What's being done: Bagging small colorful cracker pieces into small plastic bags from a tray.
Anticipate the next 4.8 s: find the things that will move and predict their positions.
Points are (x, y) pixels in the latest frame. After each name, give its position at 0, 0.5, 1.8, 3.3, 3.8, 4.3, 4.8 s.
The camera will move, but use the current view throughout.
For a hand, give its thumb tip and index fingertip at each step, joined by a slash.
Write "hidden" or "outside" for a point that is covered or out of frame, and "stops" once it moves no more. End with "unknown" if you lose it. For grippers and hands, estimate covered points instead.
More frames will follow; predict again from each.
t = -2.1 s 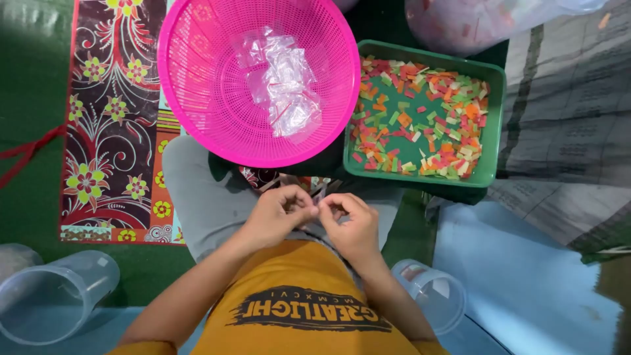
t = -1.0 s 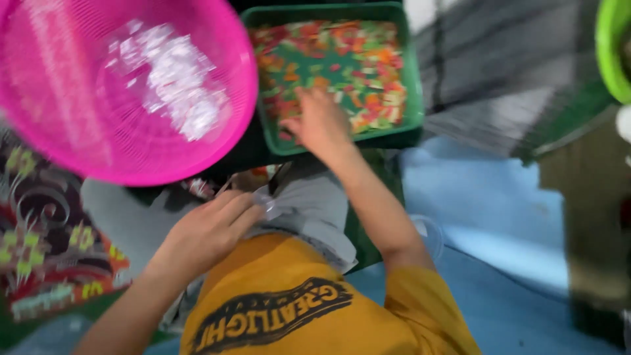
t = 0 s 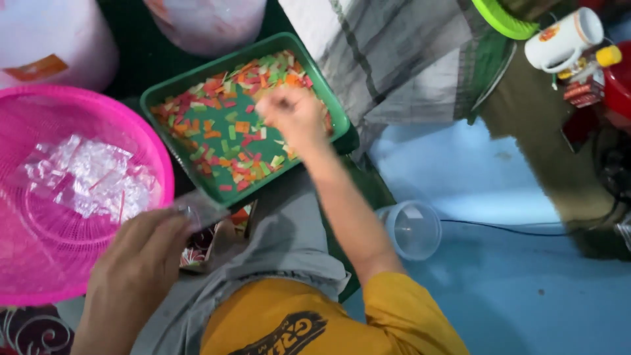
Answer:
small clear zip bag: (200, 210) (199, 165) (225, 209) hidden hidden hidden hidden
small clear zip bag: hidden hidden hidden (47, 195) (202, 261) (211, 260) (246, 263)
pinch of colorful cracker pieces: (264, 102) (213, 151) (227, 211) hidden hidden hidden hidden
left hand: (191, 231)/(188, 222) (200, 176)/(183, 158) (228, 216)/(225, 211) (40, 200)/(46, 193) (216, 269)/(206, 251) (215, 268)/(221, 272) (230, 286)/(234, 280)
right hand: (259, 105)/(262, 107) (217, 157)/(215, 143) (226, 213)/(225, 206) (214, 133)/(216, 129) (199, 277)/(207, 263) (224, 268)/(233, 272) (242, 263)/(245, 258)

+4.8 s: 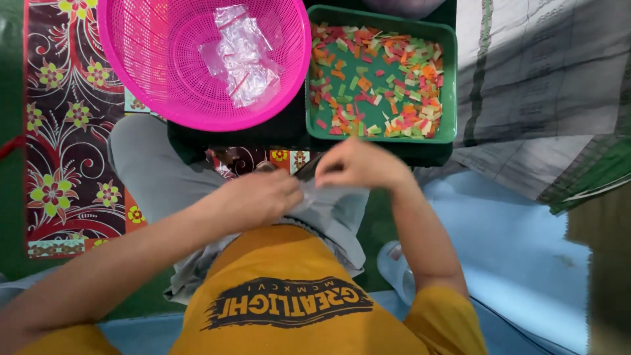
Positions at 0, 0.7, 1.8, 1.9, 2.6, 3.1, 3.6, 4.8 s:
small clear zip bag: (310, 193) (306, 91) (337, 90) (343, 97) (334, 136) (619, 58) hidden hidden
small clear zip bag: hidden hidden hidden hidden hidden hidden (221, 67) (354, 123)
pinch of colorful cracker pieces: hidden (325, 96) (338, 94) (342, 101) (463, 73) (620, 37) hidden hidden
left hand: (287, 202)/(291, 201) (298, 102)/(296, 99) (332, 96)/(333, 75) (343, 98)/(336, 77) (334, 137)/(329, 134) (212, 62)/(202, 68) (221, 76)/(214, 74) (254, 76)/(236, 44)
right hand: (315, 187)/(318, 186) (325, 102)/(328, 99) (337, 104)/(358, 77) (340, 105)/(351, 89) (336, 137)/(339, 136) (605, 114)/(612, 111) (371, 55)/(379, 42) (335, 136)/(340, 135)

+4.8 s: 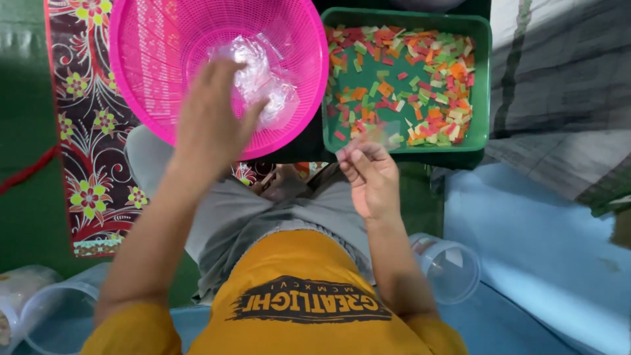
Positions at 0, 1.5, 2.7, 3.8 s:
small clear zip bag: (375, 138) (324, 178) (328, 80) (355, 77)
pinch of colorful cracker pieces: hidden hidden (344, 74) (383, 70)
left hand: (265, 101)/(245, 69) (308, 193)/(314, 190) (316, 89)/(317, 86) (344, 88)/(344, 67)
right hand: (354, 153)/(359, 151) (322, 190)/(322, 189) (346, 79)/(347, 68) (380, 76)/(383, 67)

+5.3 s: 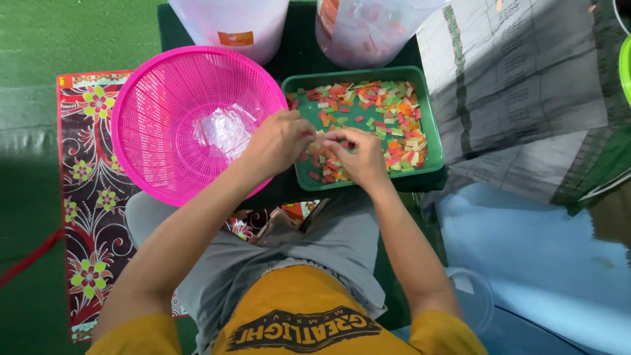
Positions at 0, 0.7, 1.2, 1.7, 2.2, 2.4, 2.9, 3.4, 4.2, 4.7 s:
small clear zip bag: (318, 144) (397, 104) hidden hidden hidden hidden hidden hidden hidden hidden
small clear zip bag: hidden hidden (232, 154) (227, 138) (279, 214) (283, 220) (290, 228) (290, 219) (301, 234) (287, 143)
pinch of colorful cracker pieces: (317, 148) (386, 110) hidden hidden hidden hidden hidden hidden hidden hidden
left hand: (313, 140)/(312, 135) (249, 139)/(243, 119) (224, 155)/(223, 167) (228, 147)/(217, 147) (271, 229)/(269, 227) (284, 237)/(283, 213) (289, 231)/(287, 229) (295, 231)/(294, 233) (286, 244)/(289, 247) (285, 150)/(278, 148)
right hand: (321, 144)/(322, 136) (419, 98)/(423, 103) (385, 51)/(397, 20) (310, 163)/(319, 148) (284, 210)/(284, 204) (293, 219)/(293, 218) (290, 229)/(301, 221) (291, 225)/(292, 225) (307, 227)/(306, 226) (314, 148)/(316, 139)

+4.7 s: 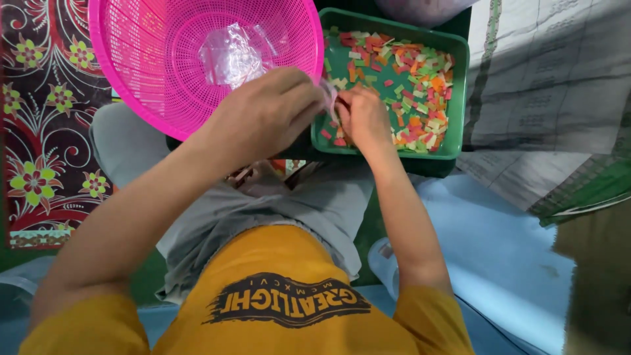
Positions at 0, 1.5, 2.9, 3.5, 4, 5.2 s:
small clear zip bag: (328, 99) (342, 98) (358, 98) (351, 132) (550, 111) hidden
small clear zip bag: hidden hidden hidden hidden (255, 65) (317, 156)
pinch of colorful cracker pieces: hidden (343, 113) (357, 103) (350, 136) (532, 94) hidden
left hand: (323, 107)/(316, 102) (350, 96)/(339, 81) (358, 108)/(356, 83) (341, 130)/(342, 130) (254, 76)/(254, 53) (300, 161)/(300, 149)
right hand: (335, 106)/(338, 96) (347, 114)/(343, 112) (352, 116)/(362, 98) (352, 128)/(354, 130) (551, 138)/(553, 139) (332, 156)/(337, 152)

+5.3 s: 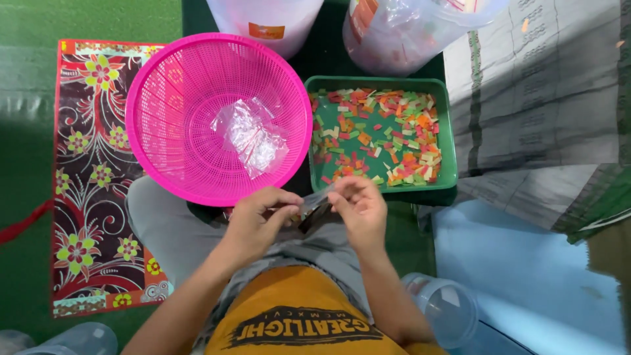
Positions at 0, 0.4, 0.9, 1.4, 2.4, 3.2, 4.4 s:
small clear zip bag: (315, 203) (311, 209) (306, 225) (306, 204) (331, 174) (333, 154) (344, 137)
pinch of colorful cracker pieces: hidden hidden hidden hidden (386, 148) (366, 149) (354, 132)
left hand: (299, 208)/(301, 200) (309, 233)/(307, 211) (313, 237)/(303, 222) (297, 228)/(306, 231) (304, 177)/(316, 177) (327, 158)/(319, 159) (336, 153)/(338, 128)
right hand: (329, 192)/(339, 184) (303, 230)/(314, 221) (306, 229)/(311, 223) (315, 219)/(319, 225) (384, 152)/(386, 143) (363, 149)/(365, 145) (354, 134)/(360, 126)

